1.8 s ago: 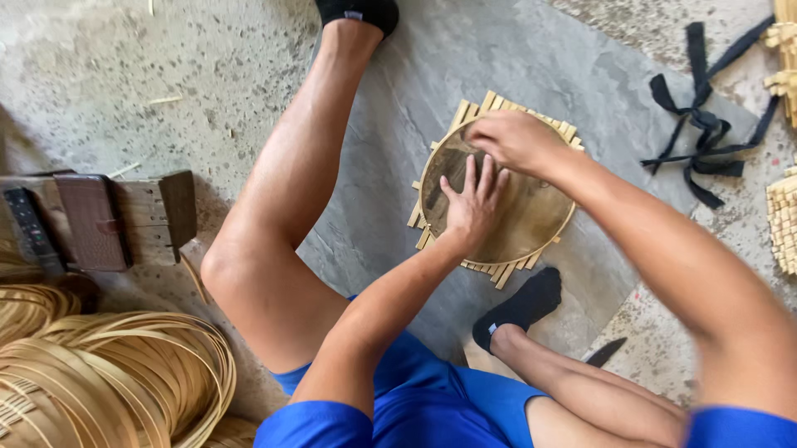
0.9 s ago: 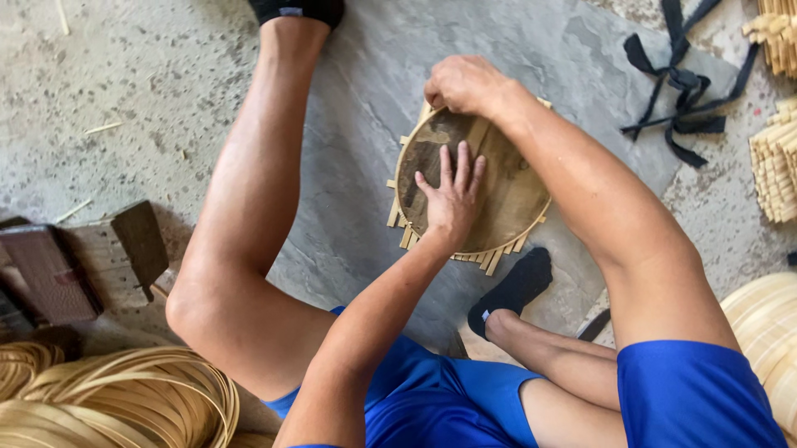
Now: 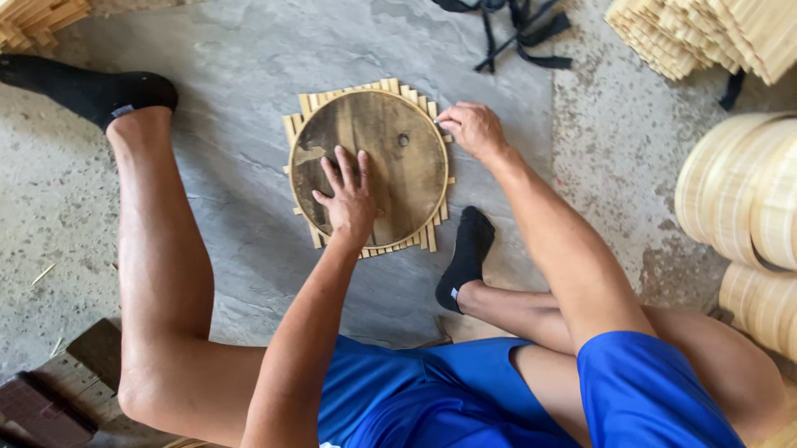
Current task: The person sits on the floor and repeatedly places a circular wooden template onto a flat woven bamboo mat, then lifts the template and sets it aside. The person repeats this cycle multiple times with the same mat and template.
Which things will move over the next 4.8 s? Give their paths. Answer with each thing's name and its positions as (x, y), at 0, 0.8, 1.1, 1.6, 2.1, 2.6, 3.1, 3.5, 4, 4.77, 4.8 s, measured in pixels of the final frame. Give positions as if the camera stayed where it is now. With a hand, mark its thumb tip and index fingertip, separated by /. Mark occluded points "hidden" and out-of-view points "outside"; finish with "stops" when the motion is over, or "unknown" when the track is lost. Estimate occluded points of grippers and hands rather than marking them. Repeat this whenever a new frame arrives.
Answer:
round wooden template: (369, 168) (369, 168) (369, 168) (369, 168) (369, 168) (369, 168) (369, 168) (369, 168) (369, 168) (387, 173) (387, 169)
short blue pencil: (437, 123) (449, 179) (418, 191) (365, 212) (307, 234) (346, 238) (381, 241) (406, 243) (443, 202) (474, 169) (471, 169)
left hand: (383, 215)/(362, 152) (380, 215)/(357, 155) (368, 193)/(355, 150) (368, 181)/(363, 139) (372, 179)/(362, 133) (370, 183)/(362, 137) (368, 181)/(359, 143) (360, 190)/(354, 150) (377, 216)/(357, 151) (312, 191)/(299, 195) (312, 190)/(302, 197)
right hand: (443, 122)/(442, 120) (450, 184)/(450, 178) (419, 230)/(416, 225) (297, 225)/(292, 215) (309, 244)/(306, 233) (320, 237)/(318, 229) (363, 258)/(356, 248) (421, 252)/(410, 244) (451, 203)/(450, 204) (483, 157)/(475, 162) (478, 158)/(471, 164)

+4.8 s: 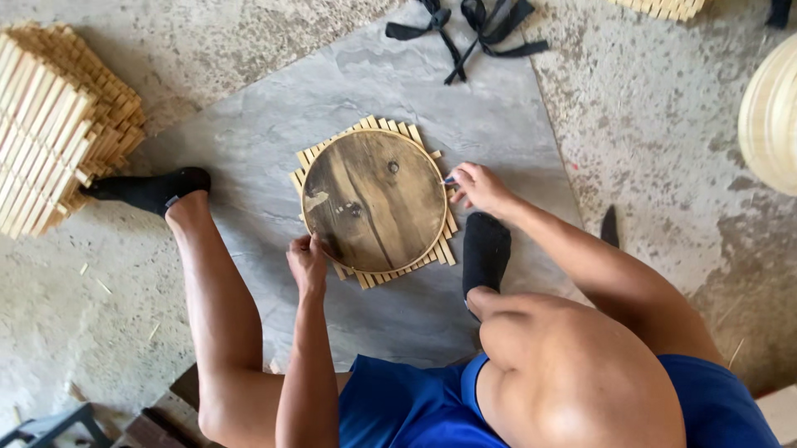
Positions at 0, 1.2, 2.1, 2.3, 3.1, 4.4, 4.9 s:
round wooden template: (374, 200) (202, 65) stops
short blue pencil: (450, 182) (435, 140) (477, 154) (489, 156) (475, 162) (468, 155) (474, 162)
woven bamboo slat mat: (374, 202) (327, 180) outside outside stops
woven bamboo slat mat: hidden hidden outside outside outside outside (374, 25)
left hand: (315, 234)/(313, 240) (267, 210)/(276, 210) (7, 156)/(45, 161) (180, 43)/(186, 56) outside (327, 40)/(323, 46) (291, 84)/(296, 85)
right hand: (453, 170)/(449, 176) (442, 136)/(435, 139) (487, 148)/(479, 152) (498, 154)/(491, 152) (487, 159)/(477, 161) stops

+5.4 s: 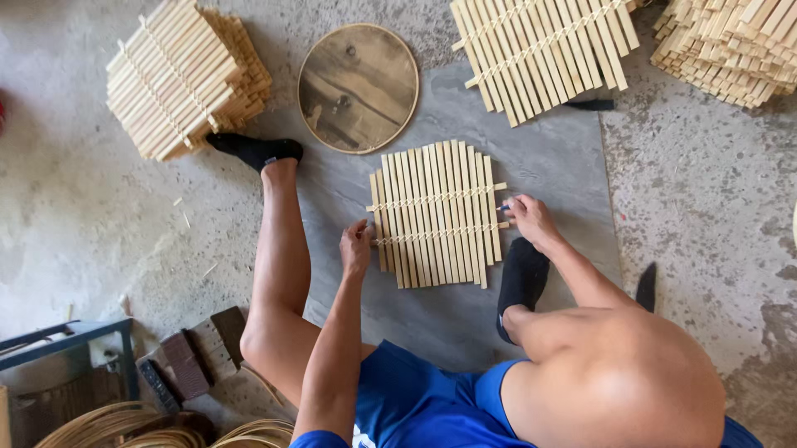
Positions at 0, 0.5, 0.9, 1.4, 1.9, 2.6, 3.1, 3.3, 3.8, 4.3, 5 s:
round wooden template: (359, 88) (359, 88) (357, 73) (406, 156) (465, 193) (466, 190) (453, 194) (448, 195) (436, 194) (440, 195) (444, 192)
short blue pencil: (503, 208) (510, 198) (532, 189) (531, 193) (516, 212) (518, 211) (515, 206) (530, 205) (538, 196) (543, 197) (534, 199)
woven bamboo slat mat: (436, 214) (443, 211) (449, 203) stops
left hand: (371, 230)/(366, 223) (369, 217)/(369, 214) (357, 140)/(360, 145) (362, 224)/(364, 226) (396, 253)/(398, 254) (399, 250)/(393, 262) (383, 242)/(382, 240) (392, 237)/(393, 237) (391, 226)/(391, 226) stops
right hand: (511, 202)/(507, 205) (516, 191)/(510, 195) (539, 183)/(530, 189) (540, 186)/(528, 192) (521, 204)/(515, 206) (524, 202)/(518, 206) (523, 199)/(515, 203) (537, 196)/(529, 204) (543, 185)/(538, 195) (548, 186)/(542, 195) (542, 188)/(533, 197)

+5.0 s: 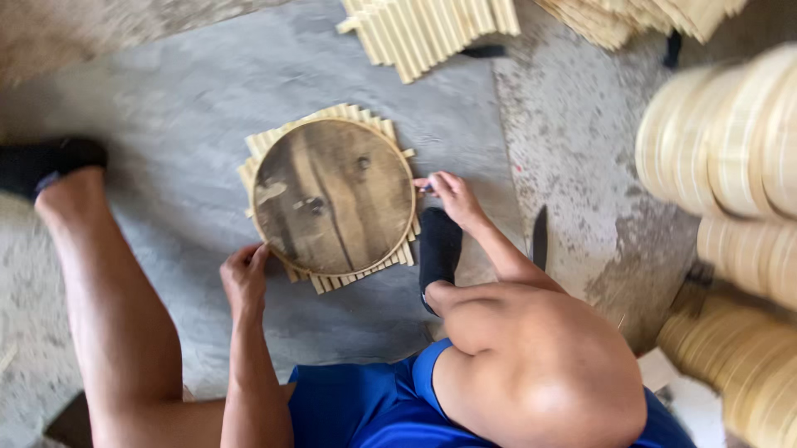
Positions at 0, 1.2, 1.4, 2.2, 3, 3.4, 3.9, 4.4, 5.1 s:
round wooden template: (333, 197) (344, 197) (342, 196) (304, 194) stops
short blue pencil: (426, 188) (431, 187) (428, 185) (397, 143) hidden hidden (274, 109) (377, 133) (407, 185)
left hand: (265, 245)/(262, 243) (270, 251)/(267, 248) (267, 250)/(266, 246) (305, 215)/(289, 179) (312, 197)/(299, 162) (310, 198)/(296, 161) (316, 198)/(302, 158) (330, 215)/(303, 165) (342, 224)/(306, 166)
right hand: (434, 176)/(424, 184) (437, 175)/(425, 180) (435, 174)/(423, 180) (402, 137)/(400, 135) (212, 193)/(214, 193) (224, 163)/(220, 166) (271, 106)/(269, 104) (379, 132)/(381, 127) (410, 187)/(411, 181)

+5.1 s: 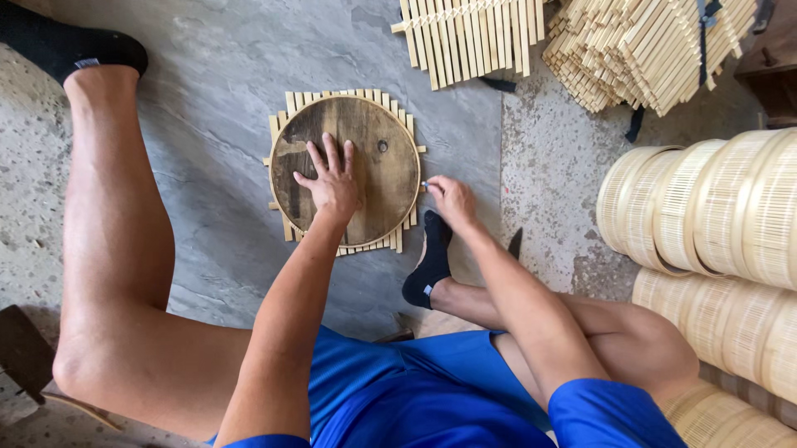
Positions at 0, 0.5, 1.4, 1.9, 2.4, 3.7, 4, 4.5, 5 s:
round wooden template: (345, 171) (345, 171) (345, 171) (345, 171) (345, 171) (379, 160) (347, 55) outside outside
short blue pencil: (425, 184) (379, 196) (281, 220) (295, 225) (366, 244) (481, 155) (458, 171) (440, 158) (445, 148)
woven bamboo slat mat: (344, 172) (344, 172) (344, 172) (344, 172) (344, 172) (344, 172) (344, 172) (378, 148) (392, 139)
left hand: (359, 204)/(347, 141) (353, 175)/(352, 133) (351, 174)/(350, 127) (355, 169)/(352, 122) (347, 174)/(347, 130) (291, 159)/(290, 168) (247, 94)/(255, 102) (274, 125)/(274, 135) (297, 133)/(301, 139)
right hand: (428, 186)/(429, 182) (362, 233)/(357, 227) (281, 227)/(279, 219) (305, 239)/(299, 227) (379, 255)/(370, 249) (488, 163)/(484, 157) (465, 175)/(458, 170) (451, 156)/(440, 159) (456, 146)/(443, 147)

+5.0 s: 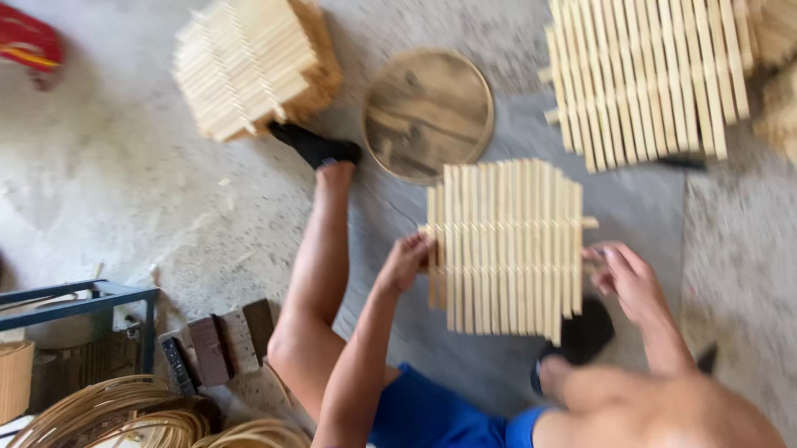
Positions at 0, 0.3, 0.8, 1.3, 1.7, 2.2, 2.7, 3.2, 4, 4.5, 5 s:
round wooden template: (427, 116) (427, 116) (427, 116) (427, 116) (427, 116) (427, 116) (427, 116) (432, 109) (522, 268) (528, 273) (535, 268)
short blue pencil: (598, 253) (605, 259) (582, 284) (584, 281) (586, 285) (575, 260) (554, 262) (536, 276) (563, 289) (548, 298) (568, 290)
woven bamboo slat mat: (507, 248) (374, 107) (241, 58) (251, 80) stops
woven bamboo slat mat: (645, 68) (645, 68) (645, 68) (634, 72) (642, 84) (490, 248) (486, 255) (493, 260) stops
left hand: (431, 239)/(435, 242) (320, 174)/(325, 163) (242, 110)/(259, 116) (522, 138)/(523, 139) (541, 120)/(542, 123) (421, 243)/(425, 243) (418, 247)/(416, 241) (411, 168)/(410, 166) (413, 271)/(417, 263) (418, 278)/(413, 264) (412, 274)/(410, 275)
right hand: (612, 252)/(596, 251) (613, 247)/(597, 246) (585, 268)/(570, 264) (594, 280)/(576, 279) (601, 288)/(584, 286) (589, 264)/(577, 262) (563, 259)/(553, 258) (545, 273)/(531, 276) (573, 286)/(556, 277) (561, 294)/(552, 283) (581, 287)/(562, 285)

